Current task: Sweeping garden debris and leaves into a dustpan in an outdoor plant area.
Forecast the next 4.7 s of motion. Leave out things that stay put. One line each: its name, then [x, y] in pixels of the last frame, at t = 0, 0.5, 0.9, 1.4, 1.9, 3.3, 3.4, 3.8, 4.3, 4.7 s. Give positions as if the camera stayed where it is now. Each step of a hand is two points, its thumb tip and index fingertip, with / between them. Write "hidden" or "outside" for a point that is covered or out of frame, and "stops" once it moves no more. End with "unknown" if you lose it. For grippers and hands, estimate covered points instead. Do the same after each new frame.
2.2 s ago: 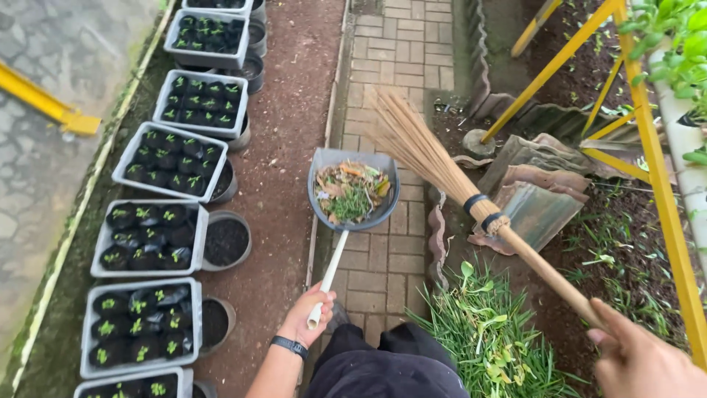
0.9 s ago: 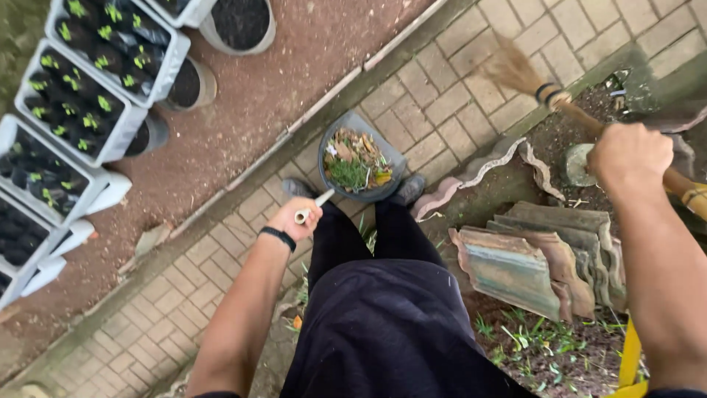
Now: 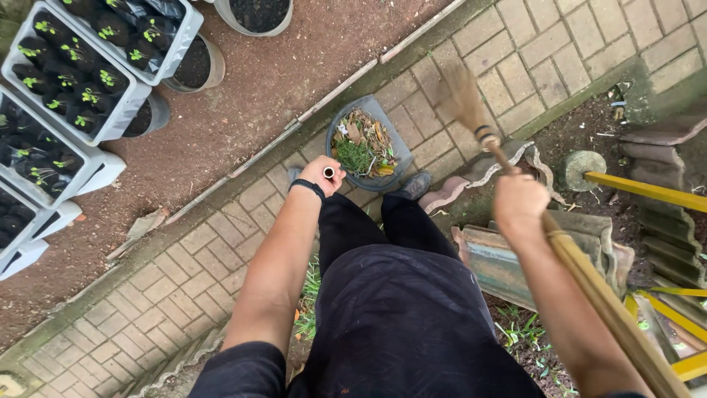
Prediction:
gray dustpan with long white handle: [366, 147] [370, 148] [370, 150] [417, 143] [642, 38] outside outside outside outside hidden
stick broom with bamboo handle: [486, 137] [485, 164] [464, 194] [542, 204] outside outside outside outside outside outside
left hand: [336, 161]/[334, 163] [337, 167]/[338, 170] [341, 169]/[337, 173] [342, 188]/[338, 189] [473, 141]/[477, 124] outside outside outside outside unknown
right hand: [513, 186]/[522, 182] [527, 207]/[531, 215] [502, 243]/[504, 249] [567, 278]/[566, 274] [683, 234]/[674, 230] outside outside outside outside outside

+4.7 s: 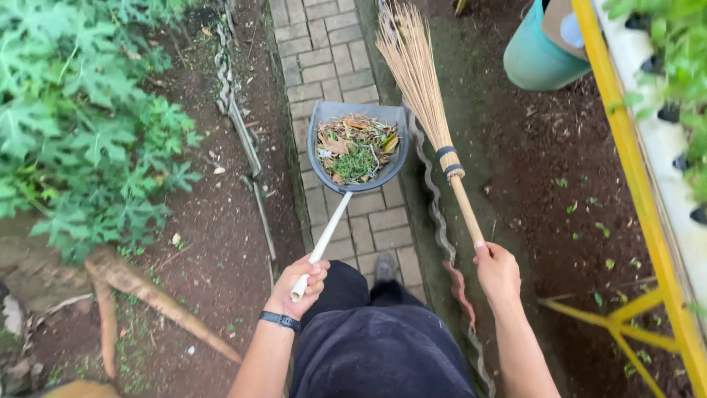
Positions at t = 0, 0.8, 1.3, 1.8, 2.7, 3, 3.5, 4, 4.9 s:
gray dustpan with long white handle: [357, 150] outside outside outside outside outside outside outside outside
stick broom with bamboo handle: [450, 163] [422, 10] outside outside outside outside outside outside outside
left hand: [316, 270]/[324, 254] [261, 1]/[266, 3] outside outside outside outside outside outside outside
right hand: [479, 243]/[479, 249] [418, 51]/[426, 64] [455, 4]/[463, 20] outside outside outside outside outside outside

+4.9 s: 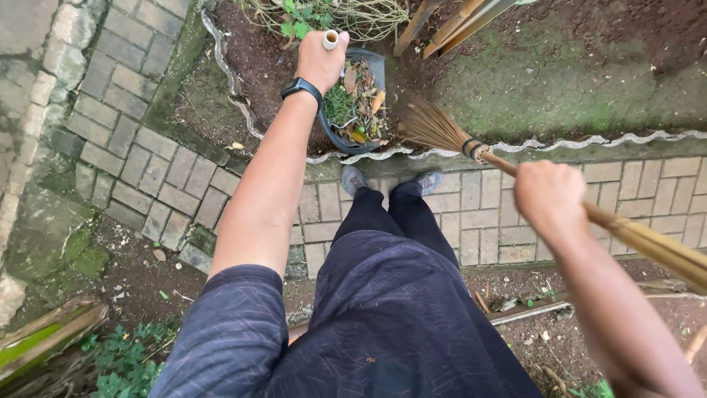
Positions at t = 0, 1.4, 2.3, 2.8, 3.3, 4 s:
gray dustpan with long white handle: [353, 101] [337, 103] [320, 105] stops
stick broom with bamboo handle: [474, 149] [437, 146] [440, 126] [431, 143] [443, 140] [438, 130]
left hand: [346, 34]/[337, 54] [329, 37]/[318, 53] [300, 50]/[294, 66] [299, 54]/[294, 72] [308, 51]/[302, 62] [291, 62]/[254, 43]
right hand: [521, 178]/[524, 185] [475, 172]/[479, 178] [508, 151]/[510, 157] [497, 170]/[508, 184] [511, 162]/[535, 188] [491, 161]/[499, 163]

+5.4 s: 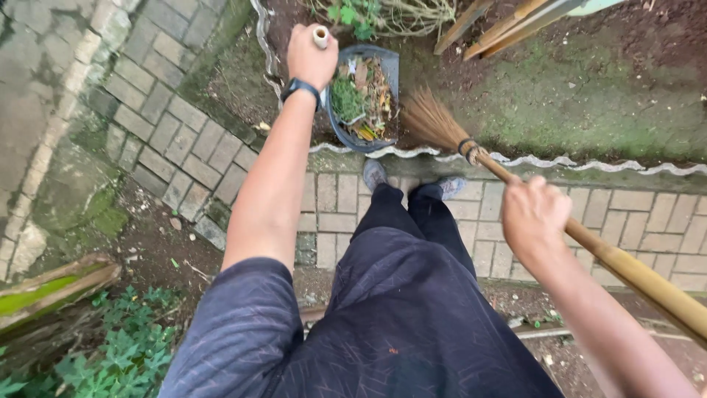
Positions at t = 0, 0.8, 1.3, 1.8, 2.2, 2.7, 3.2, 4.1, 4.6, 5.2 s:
gray dustpan with long white handle: [362, 98] [361, 95] [369, 82] [394, 68] [390, 84] [393, 97] [403, 141] [307, 128] [11, 108] outside
stick broom with bamboo handle: [471, 150] [505, 169] [557, 108] [543, 73] [546, 58] [543, 55] [543, 55] [543, 55] [543, 55] hidden
left hand: [330, 36]/[325, 36] [296, 88]/[290, 89] [245, 107]/[227, 106] [238, 141]/[216, 156] [240, 163]/[218, 178] [240, 216]/[218, 231] [266, 378]/[247, 393] outside outside outside
right hand: [518, 188]/[524, 182] [567, 244]/[563, 227] [673, 106]/[677, 113] [648, 33]/[654, 33] outside [479, 150]/[494, 138] [451, 173]/[449, 175] [392, 165]/[380, 154] [136, 158]/[135, 169] [3, 25]/[19, 28]

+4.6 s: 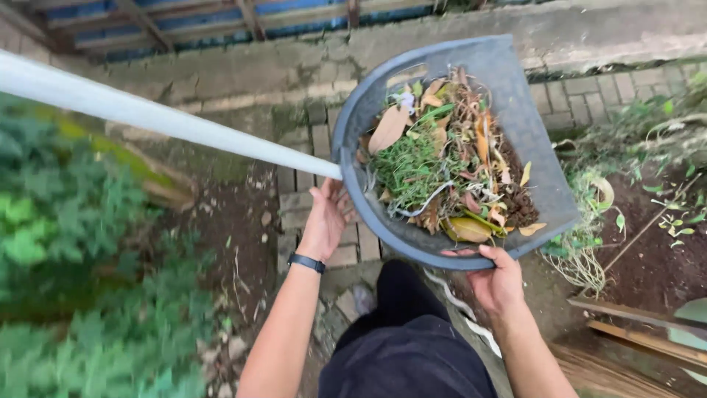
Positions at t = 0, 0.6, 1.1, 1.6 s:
gray dustpan with long white handle: [447, 160] [437, 33] [396, 23] outside
left hand: [312, 187]/[337, 171] [347, 19]/[351, 22] [319, 41]/[327, 40] outside
right hand: [485, 249]/[472, 251] [454, 111]/[448, 114] unknown

